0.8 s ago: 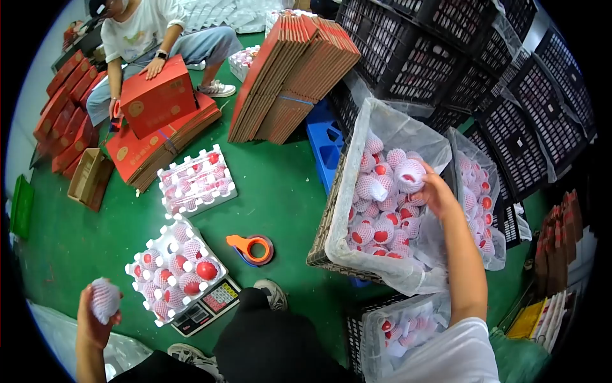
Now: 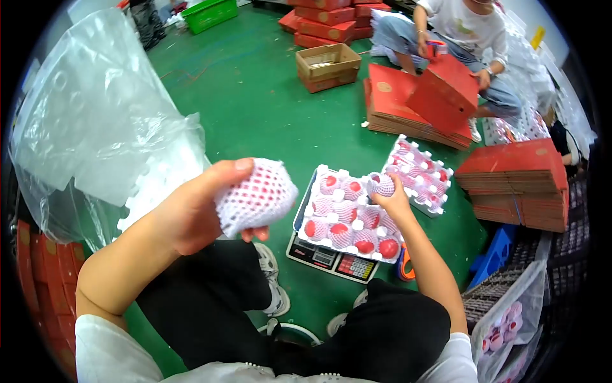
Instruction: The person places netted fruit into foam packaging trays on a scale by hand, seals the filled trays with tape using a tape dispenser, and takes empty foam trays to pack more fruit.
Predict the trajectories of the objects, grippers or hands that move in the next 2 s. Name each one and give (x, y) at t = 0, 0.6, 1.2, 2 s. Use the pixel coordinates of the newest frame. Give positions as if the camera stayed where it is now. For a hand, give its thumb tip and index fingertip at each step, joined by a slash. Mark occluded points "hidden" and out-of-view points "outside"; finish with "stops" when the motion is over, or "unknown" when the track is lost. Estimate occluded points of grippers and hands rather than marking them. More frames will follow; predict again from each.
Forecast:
red fruit in white foam net: (381, 186) (376, 190) (392, 204) (436, 247)
red fruit in white foam net: (256, 195) (288, 207) (369, 219) (486, 335)
left hand: (245, 158)/(281, 177) (297, 176)/(305, 188) (370, 208)/(368, 202) (391, 269)/(395, 257)
right hand: (375, 197)/(385, 179) (376, 202)/(378, 186) (373, 227)/(372, 172) (496, 325)/(492, 326)

